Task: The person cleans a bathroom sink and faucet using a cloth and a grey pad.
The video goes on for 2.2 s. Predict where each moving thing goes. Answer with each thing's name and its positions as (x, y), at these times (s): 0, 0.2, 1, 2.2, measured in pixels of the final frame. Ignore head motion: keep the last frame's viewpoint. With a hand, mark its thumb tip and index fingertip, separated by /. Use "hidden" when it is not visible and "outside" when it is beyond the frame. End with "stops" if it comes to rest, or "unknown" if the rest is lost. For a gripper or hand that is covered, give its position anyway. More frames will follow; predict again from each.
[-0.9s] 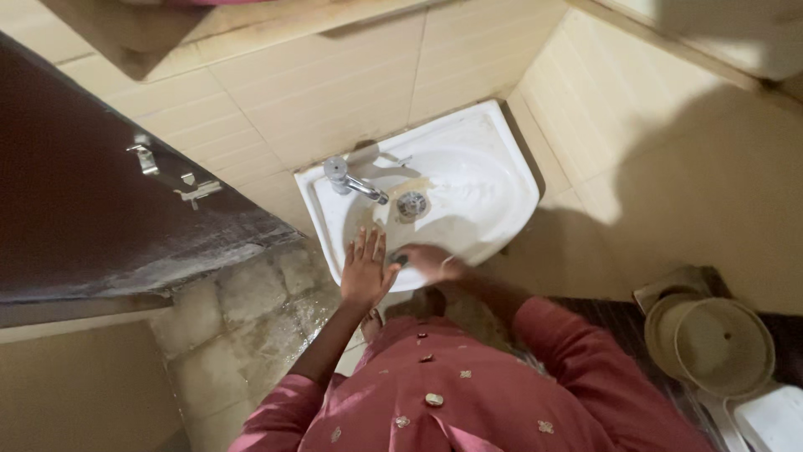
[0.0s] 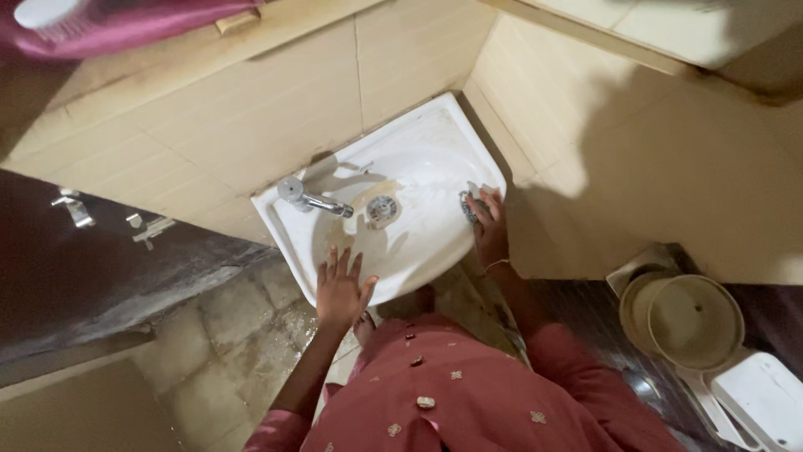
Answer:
grey scrub pad: (468, 206) (476, 161) (456, 110) (464, 125)
right hand: (483, 219)/(467, 201) (482, 168)/(479, 143) (464, 122)/(467, 105) (473, 129)/(474, 119)

